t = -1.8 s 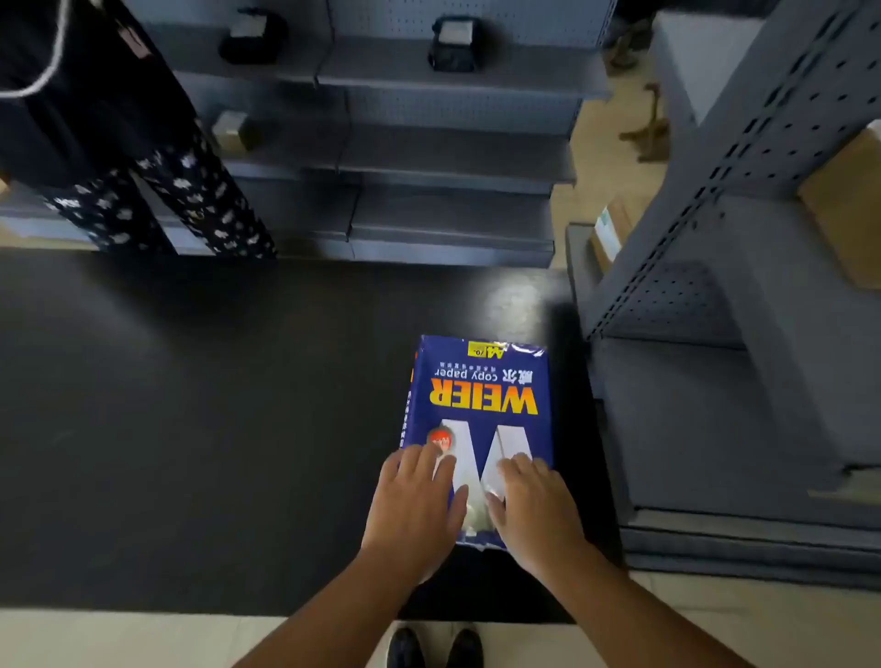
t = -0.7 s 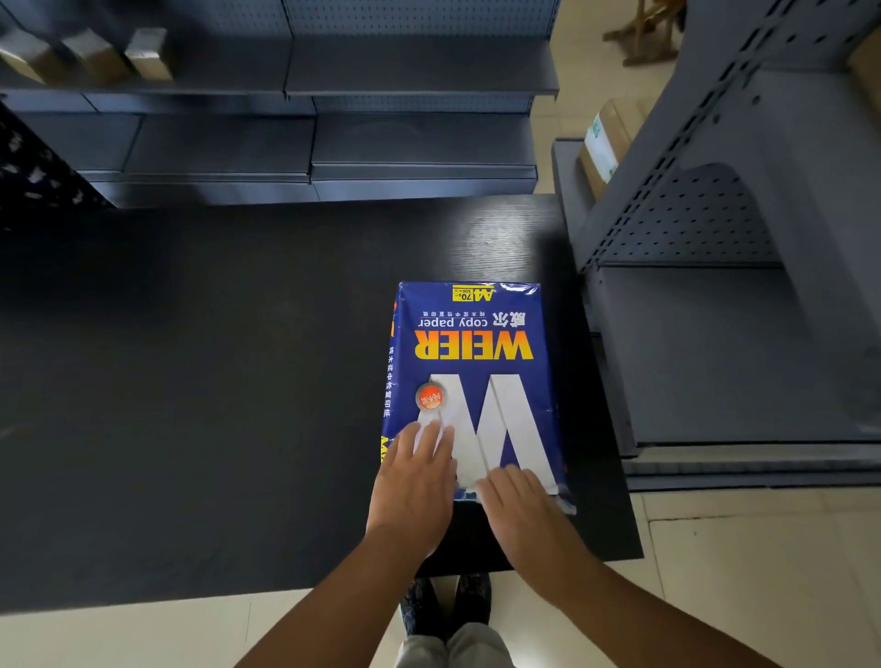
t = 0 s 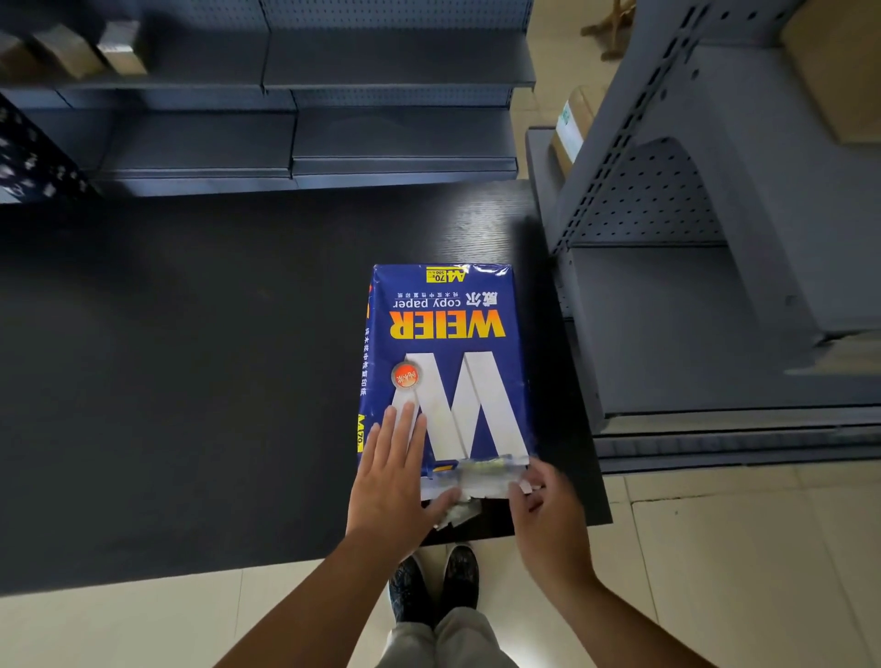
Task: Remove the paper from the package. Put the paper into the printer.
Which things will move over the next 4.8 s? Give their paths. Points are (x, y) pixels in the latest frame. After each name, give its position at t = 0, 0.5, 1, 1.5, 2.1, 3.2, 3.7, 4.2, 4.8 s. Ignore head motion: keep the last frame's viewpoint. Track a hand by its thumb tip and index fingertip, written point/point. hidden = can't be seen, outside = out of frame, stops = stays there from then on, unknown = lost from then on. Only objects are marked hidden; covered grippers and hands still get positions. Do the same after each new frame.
stack of white paper sheets: hidden hidden (468, 486) (451, 507) (449, 569) outside outside outside outside
left hand: (462, 486)/(419, 415) (460, 486)/(419, 418) (447, 496)/(408, 430) (399, 505)/(366, 467) (374, 564)/(351, 533) outside outside unknown
right hand: (516, 483)/(523, 458) (511, 458)/(520, 464) (512, 489)/(516, 486) (519, 541)/(512, 520) (522, 563)/(522, 525) outside outside outside outside

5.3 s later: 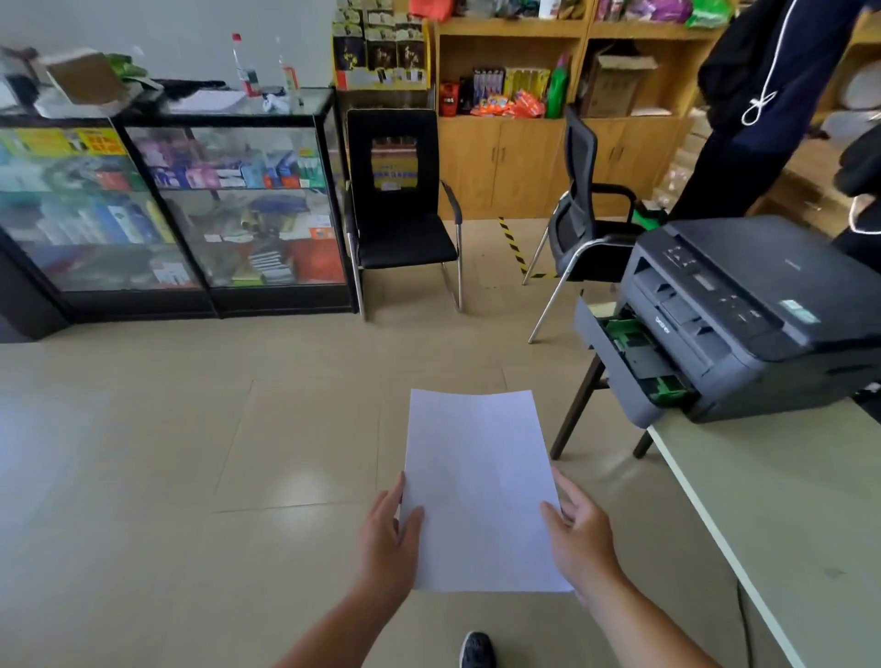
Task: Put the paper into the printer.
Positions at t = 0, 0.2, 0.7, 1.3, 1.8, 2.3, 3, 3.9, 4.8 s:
stack of white paper sheets: (482, 489) (483, 409) (507, 310) (595, 323) (615, 324) (619, 325) (627, 327) (635, 328) (640, 331)
left hand: (418, 510)/(406, 473) (430, 426)/(419, 399) (464, 318)/(464, 298) (561, 302)/(570, 294) (590, 301)/(605, 299) (592, 301)/(603, 303) (605, 302)/(608, 306) stops
right hand: (548, 510)/(545, 469) (540, 426)/(538, 394) (548, 334)/(550, 308) (612, 360)/(630, 361) (625, 369)/(644, 372) (629, 367)/(638, 370) (643, 365)/(653, 369) (674, 367)/(671, 372) (651, 374)/(658, 375)

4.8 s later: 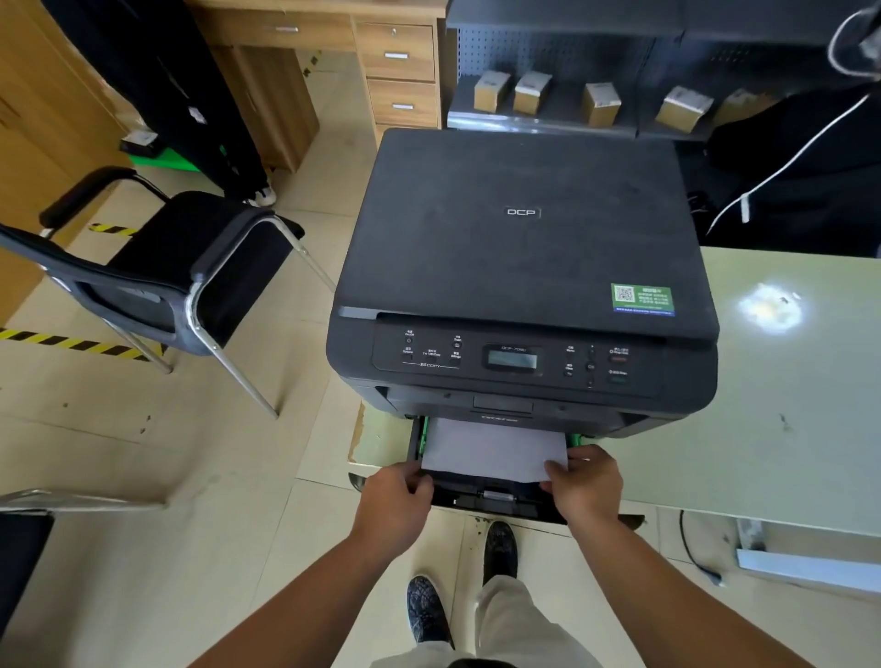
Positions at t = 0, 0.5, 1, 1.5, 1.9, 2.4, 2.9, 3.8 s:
dark gray printer paper tray: (491, 477) (491, 477) (491, 477) (491, 477) (491, 477) (491, 477) (493, 480) (495, 443)
left hand: (424, 474)/(434, 468) (430, 467)/(427, 455) (418, 446)/(420, 440) (424, 443)/(429, 453) (434, 449)/(434, 451) (436, 458)/(429, 449) (460, 564)/(459, 544) (473, 490)/(471, 452)
right hand: (551, 466)/(559, 460) (537, 475)/(594, 455) (552, 449)/(590, 461) (578, 458)/(577, 464) (572, 454)/(572, 458) (569, 454)/(578, 453) (522, 560)/(527, 558) (532, 492)/(531, 457)

